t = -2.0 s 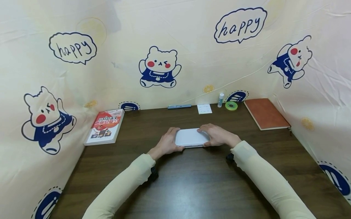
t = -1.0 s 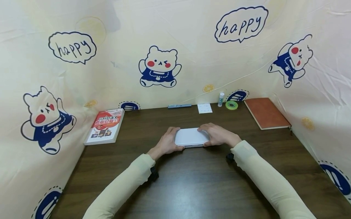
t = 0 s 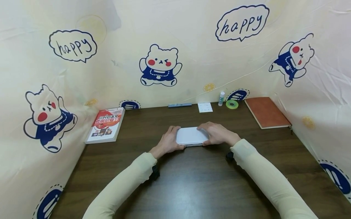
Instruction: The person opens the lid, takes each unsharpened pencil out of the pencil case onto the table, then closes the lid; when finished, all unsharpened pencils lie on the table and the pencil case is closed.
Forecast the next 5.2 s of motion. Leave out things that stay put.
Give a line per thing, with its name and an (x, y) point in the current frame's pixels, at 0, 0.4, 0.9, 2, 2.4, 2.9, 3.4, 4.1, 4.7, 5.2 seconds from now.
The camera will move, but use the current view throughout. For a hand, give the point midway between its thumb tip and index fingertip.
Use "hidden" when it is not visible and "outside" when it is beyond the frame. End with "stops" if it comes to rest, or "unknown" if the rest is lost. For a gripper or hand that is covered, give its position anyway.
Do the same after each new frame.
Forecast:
left hand: (177, 137) (177, 137) (177, 136) (178, 136) (177, 135) (173, 133) (170, 134) (170, 131) stops
right hand: (194, 136) (194, 136) (193, 136) (192, 137) (193, 135) (195, 126) (202, 116) (209, 119) (199, 133) (197, 135)

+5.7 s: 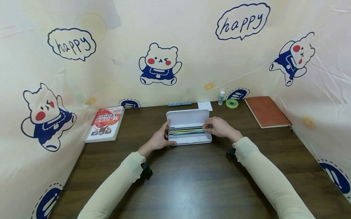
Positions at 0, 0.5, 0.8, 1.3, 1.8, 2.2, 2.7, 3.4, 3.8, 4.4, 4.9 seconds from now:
teal pencil: (188, 128) (205, 125) (217, 122) (229, 123) (230, 125) stops
right hand: (199, 130) (215, 123) (226, 122) (236, 123) (235, 125) (235, 125) (225, 123) (203, 128) (197, 132) (196, 134) (195, 134)

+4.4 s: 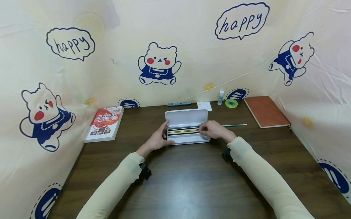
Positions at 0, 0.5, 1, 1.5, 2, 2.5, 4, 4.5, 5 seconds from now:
dark green pencil: (185, 131) (185, 132) (186, 130) (202, 128) (218, 125) (228, 127) stops
right hand: (195, 134) (194, 133) (198, 130) (212, 126) (228, 124) (236, 127) (216, 124) (200, 128) (195, 131)

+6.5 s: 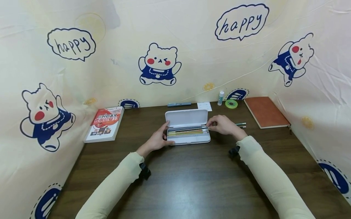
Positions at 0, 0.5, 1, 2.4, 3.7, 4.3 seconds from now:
dark green pencil: (192, 128) (207, 125) (221, 125) (228, 130) stops
right hand: (202, 128) (217, 124) (231, 125) (232, 127) (198, 131) (195, 134)

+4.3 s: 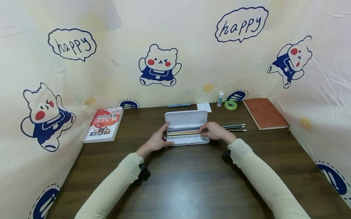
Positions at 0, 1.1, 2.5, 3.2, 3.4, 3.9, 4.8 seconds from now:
yellow pencil: (185, 132) (187, 132) (223, 127) (228, 132) (227, 132) (222, 133) (222, 133)
right hand: (195, 135) (198, 132) (232, 127) (236, 132) (235, 132) (233, 129) (207, 129)

